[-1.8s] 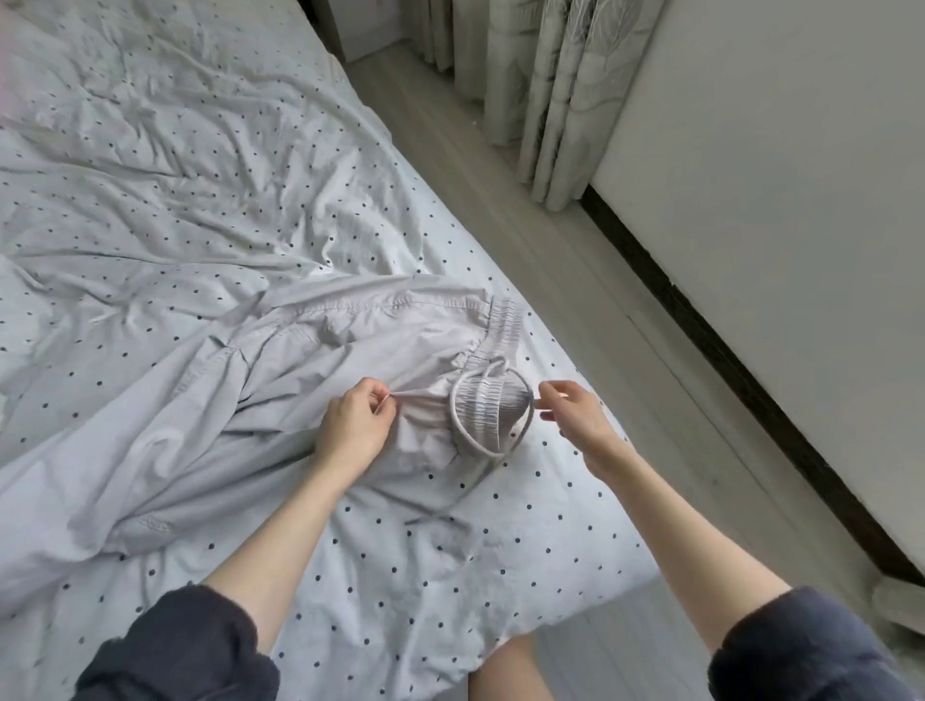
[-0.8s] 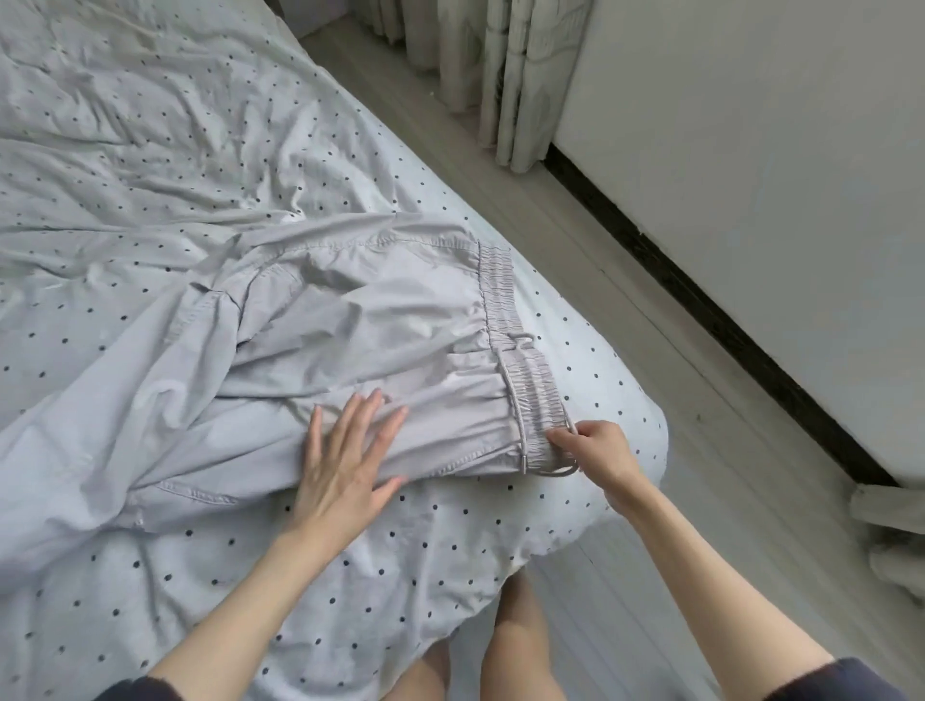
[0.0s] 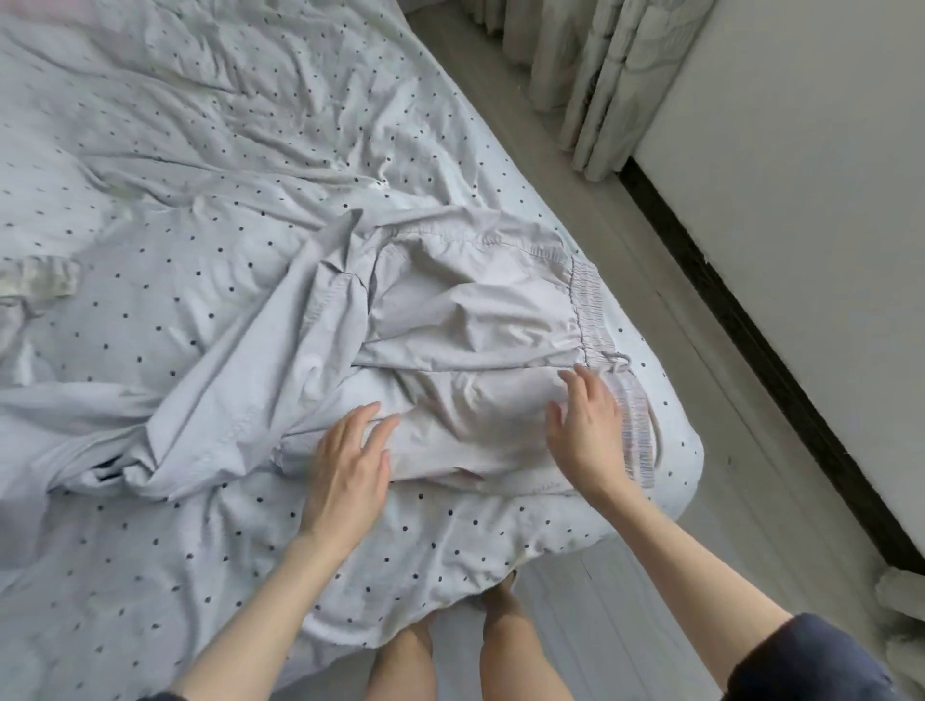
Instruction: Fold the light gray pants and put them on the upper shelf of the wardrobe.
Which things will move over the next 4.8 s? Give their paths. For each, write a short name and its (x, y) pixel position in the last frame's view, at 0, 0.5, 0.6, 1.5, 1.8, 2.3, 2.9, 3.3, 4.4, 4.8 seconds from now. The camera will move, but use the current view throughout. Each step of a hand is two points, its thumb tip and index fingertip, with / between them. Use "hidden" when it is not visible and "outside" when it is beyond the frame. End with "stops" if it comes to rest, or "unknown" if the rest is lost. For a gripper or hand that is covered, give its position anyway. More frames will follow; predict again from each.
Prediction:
light gray pants: (354, 354) (306, 366) (267, 365) (93, 293) (72, 233) (184, 270) (143, 297) (31, 344) (2, 381) (108, 401)
left hand: (381, 447)/(392, 418) (120, 525)/(106, 465) (74, 507)/(91, 476) outside outside outside outside outside outside outside
right hand: (556, 407)/(564, 375) (249, 408)/(255, 425) (215, 410)/(214, 423) (125, 156)/(99, 145) (111, 137)/(91, 135) (64, 253)/(103, 250) (34, 363)/(45, 358) outside outside outside/(29, 508)

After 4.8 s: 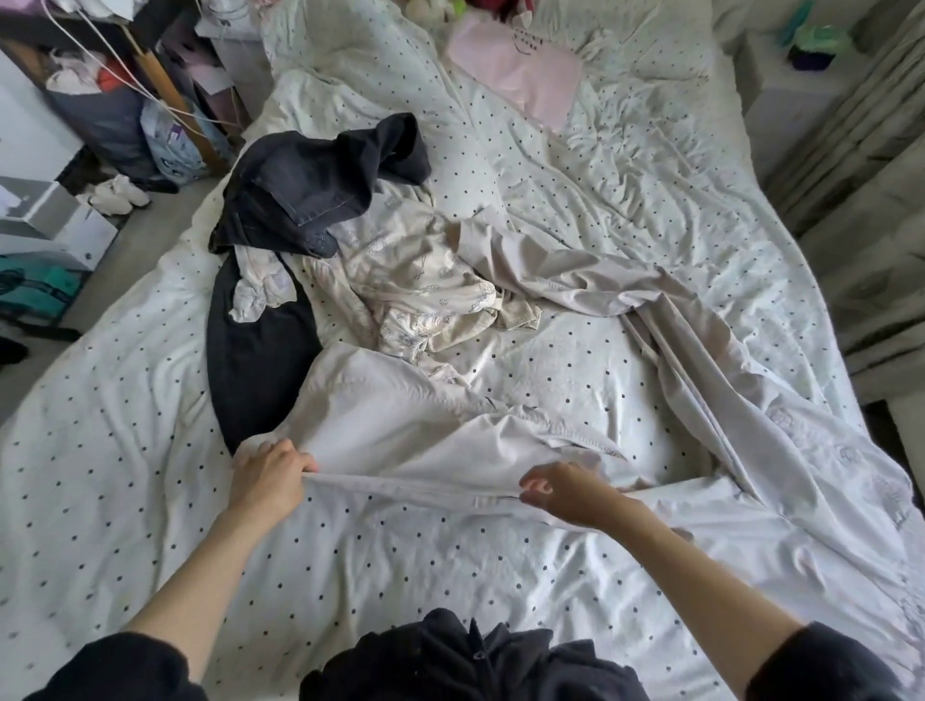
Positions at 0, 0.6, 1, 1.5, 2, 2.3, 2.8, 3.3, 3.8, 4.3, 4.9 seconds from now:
light gray pants: (679, 470) (664, 475) (654, 474) (669, 489) (680, 477) (645, 446) (638, 464) (636, 469) (670, 474) (659, 482) (651, 469)
left hand: (287, 466)/(321, 456) (426, 417)/(438, 405) (385, 388)/(393, 379) (379, 496)/(390, 490) (345, 444)/(331, 443) (328, 355)/(341, 334) (462, 455)/(469, 423) (564, 547)/(578, 546) (566, 502)/(584, 490) (576, 514)/(589, 516) (556, 367)/(579, 351)
right hand: (519, 493)/(518, 480) (538, 440)/(539, 429) (489, 481)/(494, 459) (505, 511)/(509, 504) (531, 466)/(538, 464) (530, 374)/(530, 361) (520, 462)/(533, 435) (649, 594)/(658, 583) (684, 588)/(690, 555) (740, 585)/(727, 589) (665, 379)/(672, 362)

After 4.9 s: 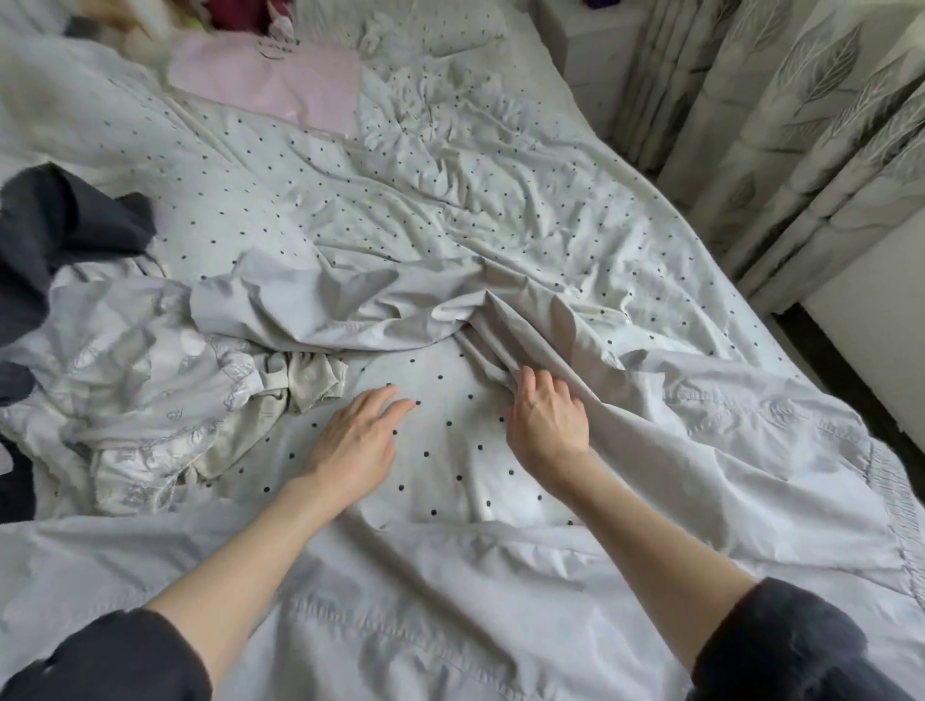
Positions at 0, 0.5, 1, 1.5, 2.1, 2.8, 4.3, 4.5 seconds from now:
light gray pants: (549, 528) (578, 502) (543, 518) (487, 522) (496, 490) (429, 479) (400, 472) (411, 509)
left hand: (378, 436)/(405, 401) (406, 363)/(419, 311) (301, 383)/(333, 358) (232, 423)/(243, 405) (227, 318)/(218, 318) outside (41, 492)/(36, 498) (20, 504)/(2, 472)
right hand: (523, 400)/(528, 372) (561, 389)/(557, 390) (476, 427)/(489, 367) (375, 429)/(393, 443) (331, 438)/(358, 408) (193, 459)/(250, 451) (111, 440)/(137, 423) (164, 456)/(170, 427)

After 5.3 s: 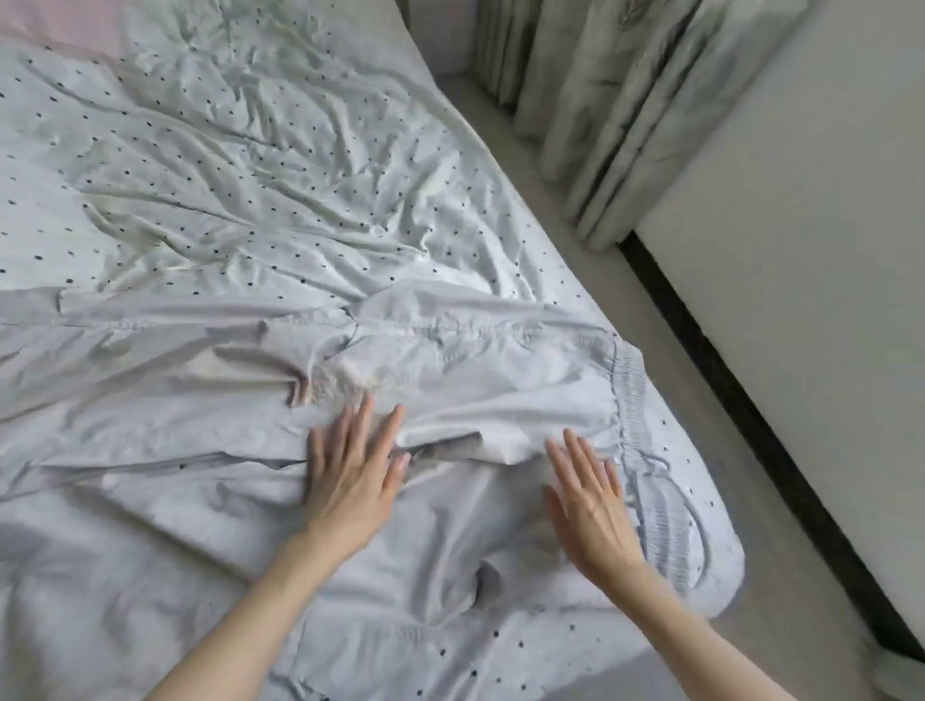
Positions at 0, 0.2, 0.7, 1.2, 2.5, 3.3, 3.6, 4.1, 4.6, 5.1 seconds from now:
light gray pants: (275, 463) (275, 463) (275, 463) (299, 443) (336, 428) (308, 395) (298, 399) (237, 391) (257, 375) (239, 383)
left hand: (402, 463)/(394, 416) (483, 523)/(495, 464) (491, 619)/(488, 533) (369, 644)/(389, 626) (370, 323)/(381, 294) (155, 632)/(111, 571) (7, 700)/outside outside outside outside
right hand: (549, 487)/(550, 451) (568, 560)/(583, 500) (645, 594)/(629, 525) (690, 657)/(663, 637) (467, 380)/(480, 366) (235, 509)/(163, 467) (130, 553)/(133, 531) outside outside outside

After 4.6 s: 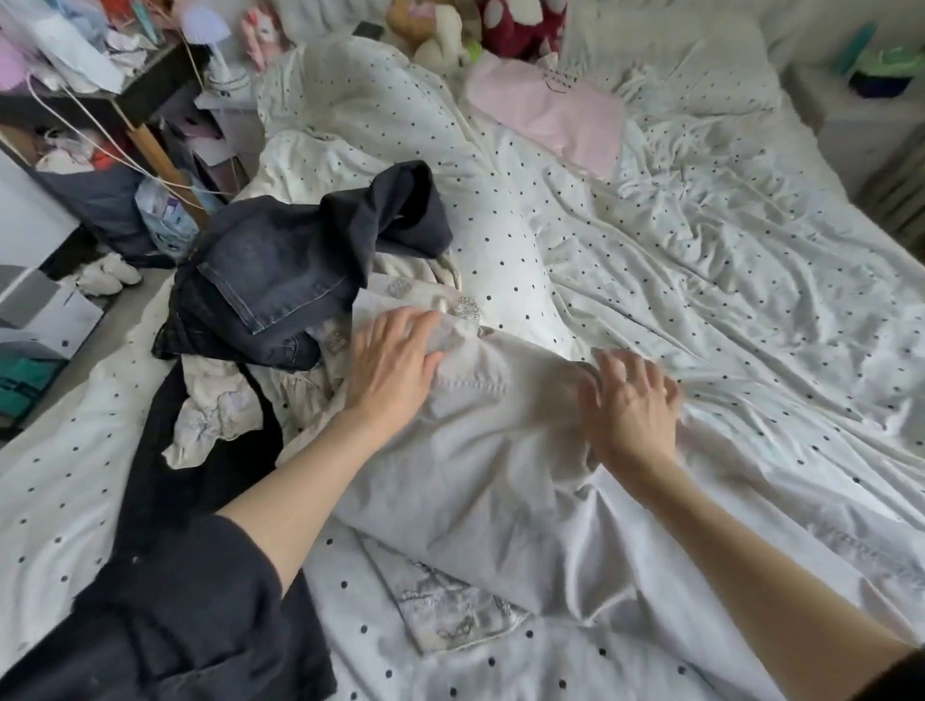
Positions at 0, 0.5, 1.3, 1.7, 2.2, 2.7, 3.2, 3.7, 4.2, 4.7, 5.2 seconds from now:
light gray pants: (622, 499) (582, 494) (736, 553) (880, 641) (824, 610) (811, 610) (834, 612) (828, 618) (915, 657) outside outside
left hand: (434, 356)/(435, 315) (335, 428)/(324, 429) (503, 364)/(480, 371) (702, 611)/(687, 592) (534, 524)/(495, 485) (538, 551)/(513, 493) (581, 492)/(537, 482) (551, 503)/(517, 479) (678, 518)/(700, 467) outside (777, 601)/(773, 587)
right hand: (583, 379)/(594, 356) (423, 450)/(442, 397) (609, 425)/(579, 423) (747, 499)/(722, 501) (632, 534)/(637, 545) (604, 533)/(620, 548) (606, 511)/(627, 530) (693, 517)/(713, 518) (728, 551)/(705, 524) outside (858, 683)/(826, 610)

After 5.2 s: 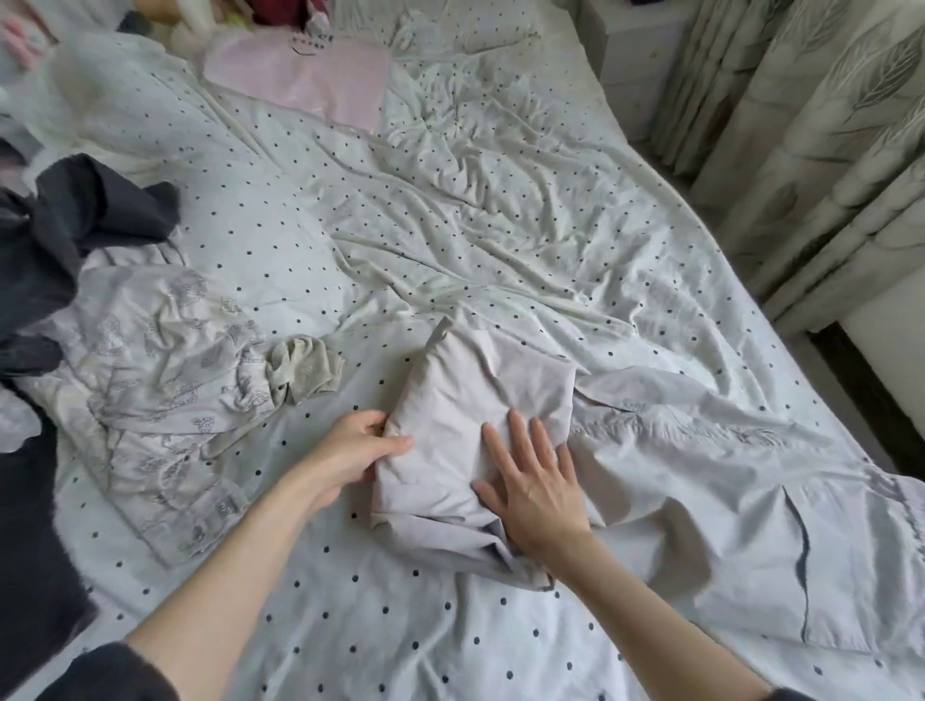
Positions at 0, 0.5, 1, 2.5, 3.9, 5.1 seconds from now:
light gray pants: (622, 477) (771, 510) (758, 509) (805, 537) (812, 536) hidden
left hand: (414, 444)/(413, 435) (707, 475)/(647, 381) (644, 486)/(587, 460) (849, 577)/(806, 499) (766, 500)/(686, 438) outside
right hand: (475, 484)/(490, 444) (727, 405)/(672, 414) (688, 506)/(698, 457) outside/(918, 650) (917, 545)/(871, 571) unknown

